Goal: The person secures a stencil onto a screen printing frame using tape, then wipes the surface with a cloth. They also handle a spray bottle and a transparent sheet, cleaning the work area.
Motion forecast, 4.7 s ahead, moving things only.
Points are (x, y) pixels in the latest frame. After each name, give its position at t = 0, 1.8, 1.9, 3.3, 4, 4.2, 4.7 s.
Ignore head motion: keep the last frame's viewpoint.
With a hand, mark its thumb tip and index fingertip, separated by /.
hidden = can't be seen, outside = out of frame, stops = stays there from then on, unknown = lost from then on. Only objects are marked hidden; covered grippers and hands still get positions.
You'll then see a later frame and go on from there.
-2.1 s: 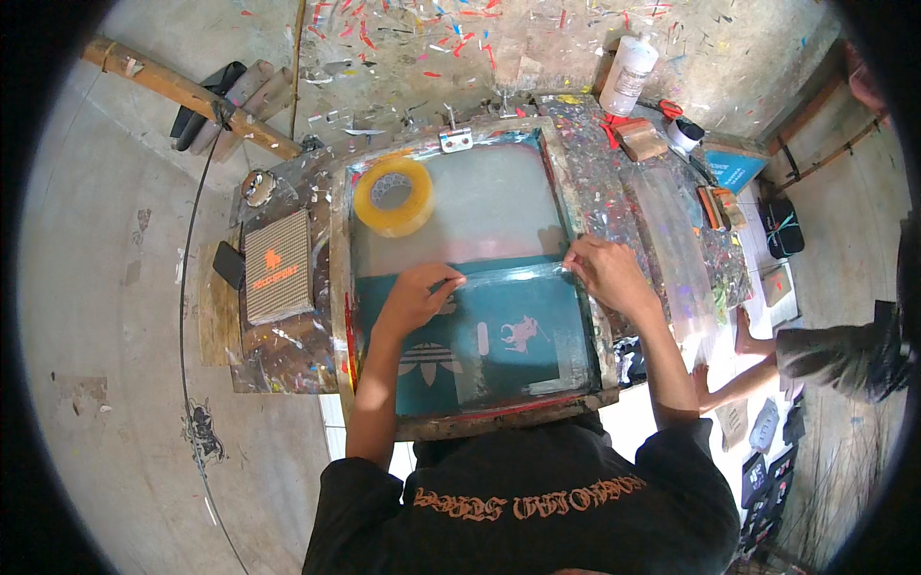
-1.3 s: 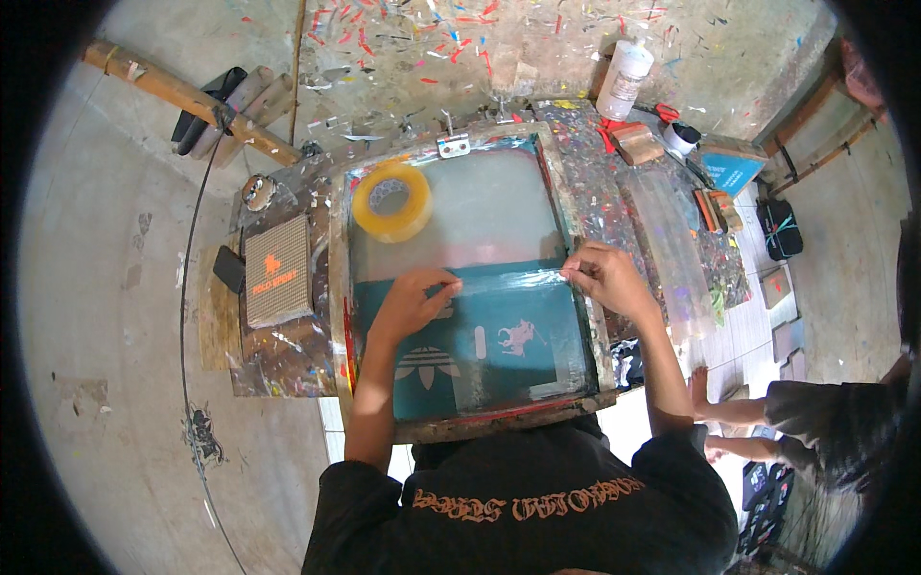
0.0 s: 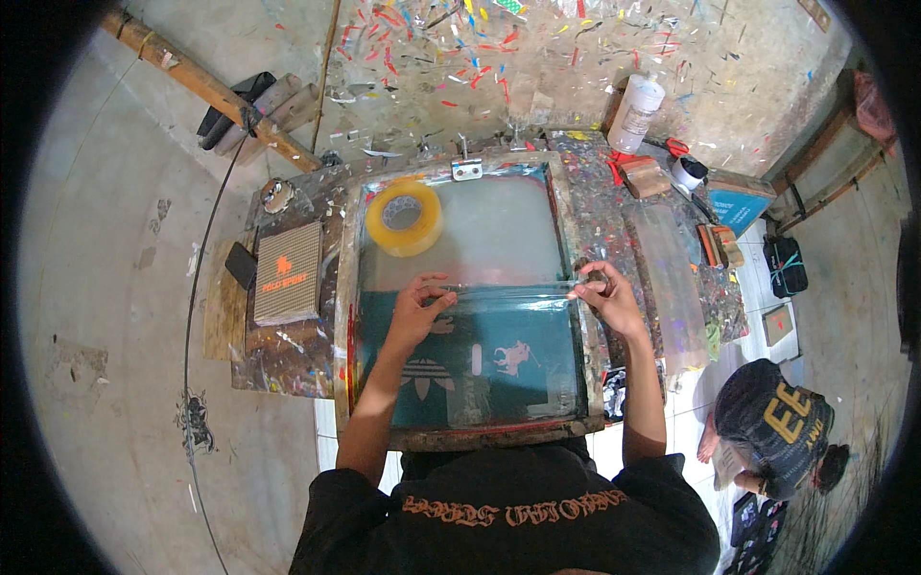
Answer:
left hand: (451, 294)/(450, 280) (457, 306)/(453, 299) (457, 306)/(452, 299) (483, 306)/(479, 290) (461, 335)/(475, 310) (463, 342)/(473, 313) (429, 252)/(414, 225)
right hand: (579, 286)/(579, 279) (566, 306)/(574, 296) (566, 306)/(575, 296) (532, 307)/(522, 269) (551, 319)/(547, 307) (550, 323)/(547, 307) (460, 220)/(460, 193)

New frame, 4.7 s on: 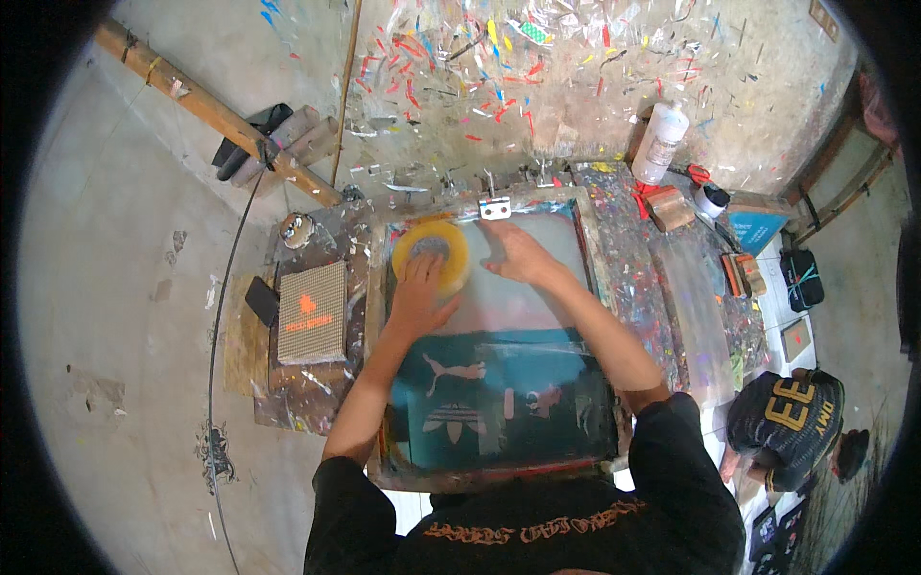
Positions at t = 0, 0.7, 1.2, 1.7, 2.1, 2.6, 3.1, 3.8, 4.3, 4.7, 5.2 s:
yellowish roll of clear tape: (430, 257) (421, 417) (322, 453) (348, 487) (307, 331) hidden hidden hidden hidden hidden hidden
strip of clear tape: hidden (533, 391) (588, 555) (579, 439) (629, 411) (646, 434) hidden hidden hidden hidden hidden
left hand: (458, 295)/(442, 268) (443, 412)/(426, 401) (430, 553)/(411, 534) (394, 568)/(361, 538) (305, 330)/(294, 322) (526, 325)/(522, 300) (693, 417)/(696, 401) (710, 417)/(710, 405) (705, 408)/(705, 397) (690, 384)/(689, 374) (486, 321)/(482, 316)
right hand: (488, 262)/(487, 233) (593, 375)/(591, 371) (765, 455)/(774, 452) (665, 402)/(670, 394) (682, 402)/(683, 392) (662, 423)/(663, 411) (630, 320)/(639, 313) (638, 333)/(643, 327) (663, 374)/(669, 367) (642, 370)/(650, 359) (620, 360)/(619, 349)

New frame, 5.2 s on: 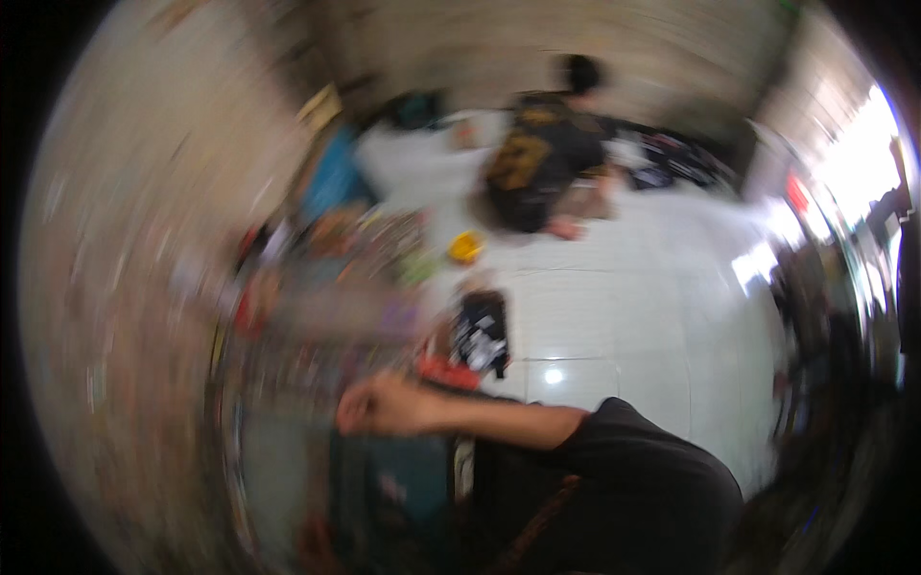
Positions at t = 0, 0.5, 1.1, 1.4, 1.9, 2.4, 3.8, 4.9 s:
strip of clear tape: hidden (307, 468) (321, 459) (324, 459) (326, 466) (345, 466) (347, 465) (352, 460)
left hand: (319, 506)/(317, 504) (301, 511)/(303, 511) (342, 495)/(317, 499) (355, 495)/(319, 502) (356, 497)/(325, 509) (345, 502)/(341, 509) (347, 503)/(351, 507) (352, 504)/(342, 514)
right hand: (352, 423)/(344, 417) (302, 414)/(303, 413) (327, 417)/(325, 409) (334, 415)/(327, 404) (330, 425)/(324, 414) (346, 412)/(340, 408) (354, 408)/(347, 405) (348, 400)/(334, 389)

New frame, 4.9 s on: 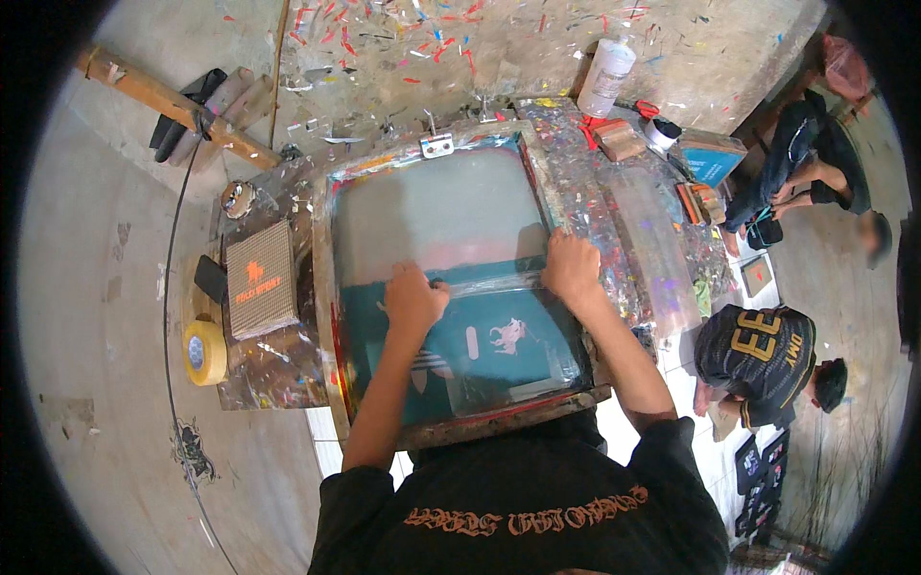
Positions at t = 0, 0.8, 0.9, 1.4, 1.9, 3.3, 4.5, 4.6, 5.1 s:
black cloth: (666, 126) (666, 126) (666, 126) (666, 126) (666, 126) (666, 126) (685, 148) (651, 209) (466, 311)
left hand: (436, 290)/(420, 282) (465, 296)/(470, 279) (460, 295)/(466, 278) (443, 289)/(453, 275) (437, 288)/(442, 281) (441, 305)/(444, 283) (499, 369)/(486, 319) (500, 385)/(480, 331) (442, 450)/(430, 422)
right hand: (558, 260)/(562, 242) (536, 293)/(522, 258) (536, 284)/(527, 262) (527, 274)/(527, 266) (547, 263)/(547, 258) (540, 274)/(539, 263) (711, 118)/(707, 107) (673, 165)/(662, 145) (507, 335)/(465, 322)

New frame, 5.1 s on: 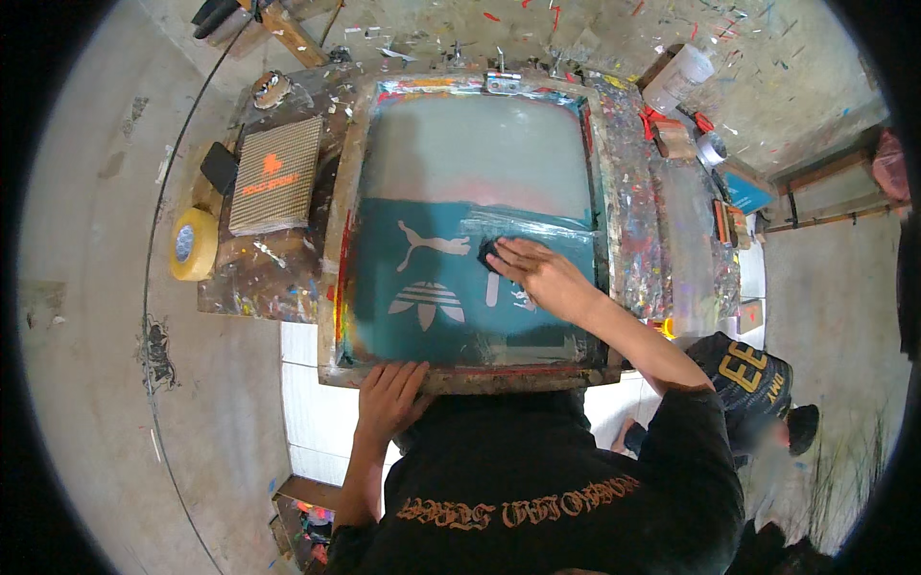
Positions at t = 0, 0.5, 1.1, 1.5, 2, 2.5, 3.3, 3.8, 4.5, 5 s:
black cloth: (491, 254) (476, 335) (533, 356) (571, 301) (573, 254) (524, 248) (576, 350) (519, 353) (461, 352) (457, 359)
right hand: (524, 290)/(487, 266) (519, 332)/(486, 327) (569, 368)/(541, 366) (596, 323)/(579, 313) (584, 298)/(568, 265) (538, 292)/(513, 257) (593, 359)/(577, 354) (532, 364)/(515, 364) (481, 359)/(463, 359) (481, 364)/(455, 368)

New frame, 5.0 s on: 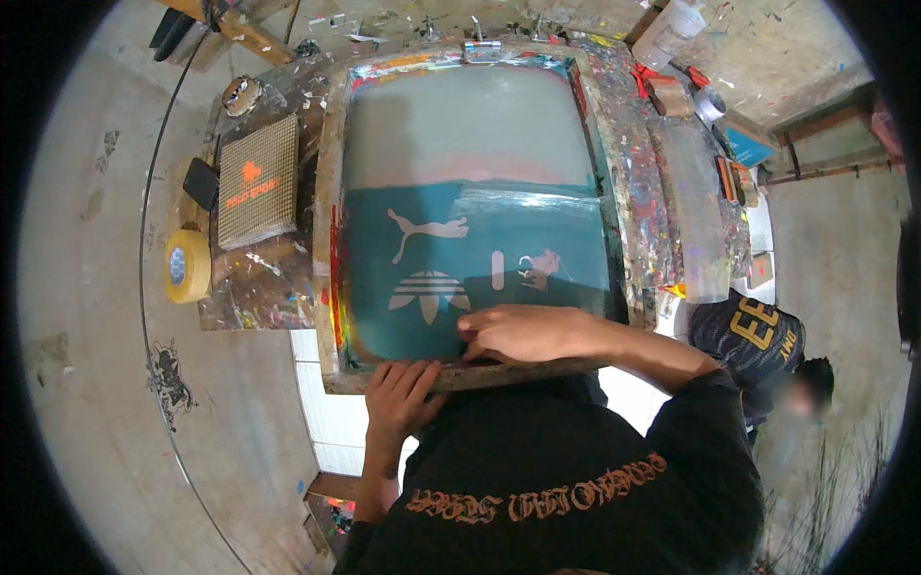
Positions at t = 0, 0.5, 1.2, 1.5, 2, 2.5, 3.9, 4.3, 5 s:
black cloth: (466, 348) (577, 334) (534, 310) (527, 303) (714, 108) hidden (710, 110) stops
wooden screen printing frame: (473, 201) (473, 201) (473, 201) (473, 201) (493, 187) (524, 77) (467, 204) (472, 189) (476, 194)
transparent plastic sheet: (692, 208) (692, 208) (692, 208) (692, 208) (692, 208) (623, 223) hidden hidden hidden
left hand: (441, 391)/(434, 367) (441, 391)/(436, 365) (438, 391)/(432, 364) (437, 388)/(427, 361) (426, 399)/(391, 376) (293, 206)/(83, 145) (434, 395)/(407, 372) (425, 399)/(397, 381) (436, 401)/(410, 380)
right hand: (492, 349)/(466, 356) (593, 340)/(568, 339) (554, 309)/(529, 302) (545, 311)/(521, 296) (713, 129)/(724, 128) (726, 223)/(688, 223) (524, 433)/(494, 418) (598, 324)/(603, 309) (548, 329)/(551, 307)

